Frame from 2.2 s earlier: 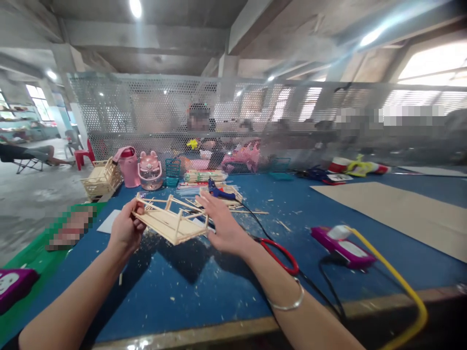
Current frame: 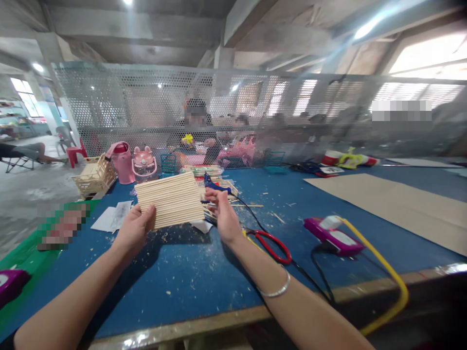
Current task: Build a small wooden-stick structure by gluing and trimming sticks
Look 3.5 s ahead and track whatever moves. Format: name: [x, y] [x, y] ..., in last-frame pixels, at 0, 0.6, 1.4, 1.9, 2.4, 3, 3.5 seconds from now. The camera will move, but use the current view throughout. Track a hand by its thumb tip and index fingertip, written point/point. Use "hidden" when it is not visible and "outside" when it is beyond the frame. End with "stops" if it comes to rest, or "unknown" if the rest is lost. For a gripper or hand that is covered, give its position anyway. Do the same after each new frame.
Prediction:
wooden-stick tray with slatted base and rails: [170, 201] [172, 206] [174, 212] [175, 202] [175, 215] [159, 213] [164, 220]
right hand: [219, 191]/[202, 198] [199, 204]/[199, 202] [205, 197]/[203, 209] [193, 203]/[185, 208] [186, 215]/[191, 234] [205, 198]/[208, 221] [174, 245]/[173, 242]

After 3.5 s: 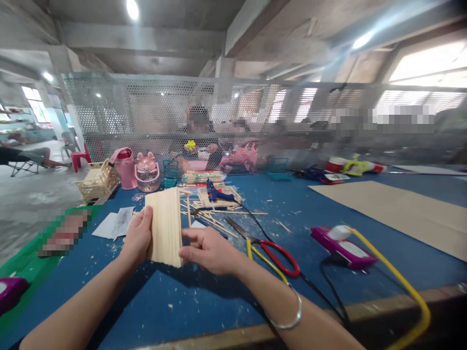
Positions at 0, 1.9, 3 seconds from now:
wooden-stick tray with slatted base and rails: [166, 227] [181, 249] [173, 220]
left hand: [152, 206]/[161, 213] [153, 209]/[176, 224] [176, 226]/[180, 220]
right hand: [176, 254]/[175, 251] [194, 216]/[202, 226] [226, 195]/[229, 189]

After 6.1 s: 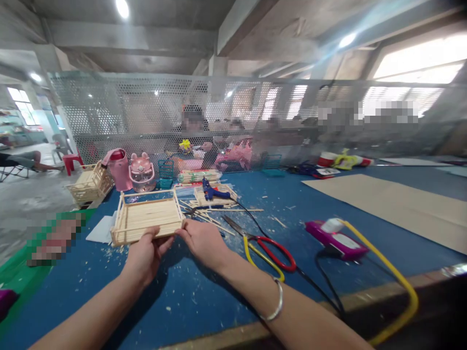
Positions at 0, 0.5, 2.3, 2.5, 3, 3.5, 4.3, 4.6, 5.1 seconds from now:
wooden-stick tray with slatted base and rails: [149, 218] [146, 219] [172, 226] [169, 224] [155, 215] [162, 218] [172, 214] [178, 222] [172, 232]
left hand: [161, 229]/[158, 214] [157, 226]/[155, 214] [177, 239]/[177, 238] [176, 238]/[176, 236] [162, 230]/[165, 217] [165, 231]/[170, 220] [170, 244]/[165, 219] [145, 204]/[155, 208] [141, 211]/[144, 210]
right hand: [176, 229]/[180, 234] [187, 221]/[189, 234] [201, 205]/[199, 210] [202, 208]/[200, 205] [199, 205]/[201, 210] [194, 210]/[200, 227] [185, 217]/[180, 224] [191, 216]/[186, 221] [187, 225]/[177, 228]

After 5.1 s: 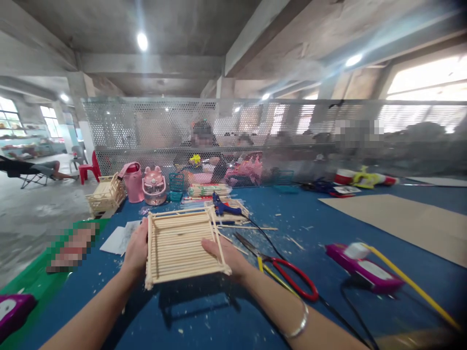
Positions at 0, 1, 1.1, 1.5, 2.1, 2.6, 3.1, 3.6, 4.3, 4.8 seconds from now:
wooden-stick tray with slatted base and rails: [184, 247] [183, 247] [186, 244] [211, 216] [197, 228] [180, 225] [185, 231] [151, 206] [173, 231] hidden
left hand: [154, 224]/[157, 222] [158, 223]/[160, 222] [158, 223]/[162, 224] [150, 218]/[154, 215] [162, 232]/[167, 228] [159, 219]/[165, 222] [163, 224]/[168, 227] [132, 216]/[138, 215] [153, 228]/[157, 229] unknown

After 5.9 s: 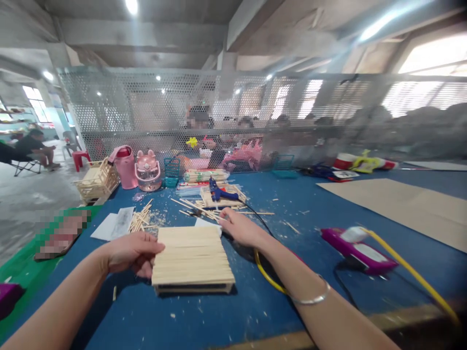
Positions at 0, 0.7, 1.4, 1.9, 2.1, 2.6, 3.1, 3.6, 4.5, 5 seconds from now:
thin wooden stick: [209, 216] [187, 223] [186, 227] [186, 228] [185, 227] [186, 227] [187, 228] [186, 216] [183, 222] [167, 209]
small white card: [206, 224] [206, 224] [206, 224] [206, 224] [206, 224] [206, 224] [206, 224] [206, 224] [218, 233] [216, 218]
left hand: [168, 246]/[159, 258] [162, 222]/[165, 227] [165, 227]/[162, 234] [165, 228]/[161, 235] [162, 226]/[159, 231] [165, 229]/[157, 233] [165, 226]/[156, 235] [165, 214]/[163, 210] [179, 225]/[178, 236] [164, 213]/[166, 215]
right hand: [219, 221]/[218, 222] [215, 225]/[214, 229] [214, 226]/[214, 230] [213, 227]/[213, 230] [213, 227]/[214, 230] [213, 227]/[214, 230] [215, 226]/[215, 230] [215, 215]/[216, 223] [224, 234]/[225, 232] [229, 225]/[227, 228]

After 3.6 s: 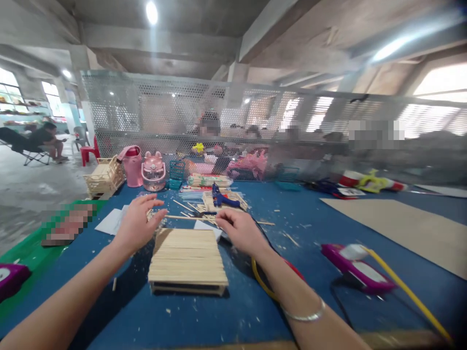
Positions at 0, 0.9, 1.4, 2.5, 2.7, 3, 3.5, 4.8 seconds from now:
thin wooden stick: [190, 218] [186, 223] [172, 209] [189, 221] [186, 220] [200, 217] [222, 227] [198, 207]
blue-handled cutting pliers: [205, 217] [205, 217] [205, 217] [205, 217] [228, 210] [228, 185] [241, 200] [208, 219]
small white card: [207, 227] [218, 237] [218, 222] [227, 274] stops
left hand: [169, 213]/[168, 210] [182, 225]/[180, 236] [169, 213]/[171, 215] [181, 227]/[182, 229] [180, 224]/[182, 226] [201, 217]/[199, 233] [216, 223]/[215, 237] [197, 213]/[197, 224]
right hand: [217, 220]/[217, 227] [224, 239]/[225, 237] [230, 231]/[228, 234] [222, 223]/[221, 223] [232, 210]/[235, 214] [240, 198]/[245, 208] [236, 237]/[228, 218] [220, 242]/[203, 211]

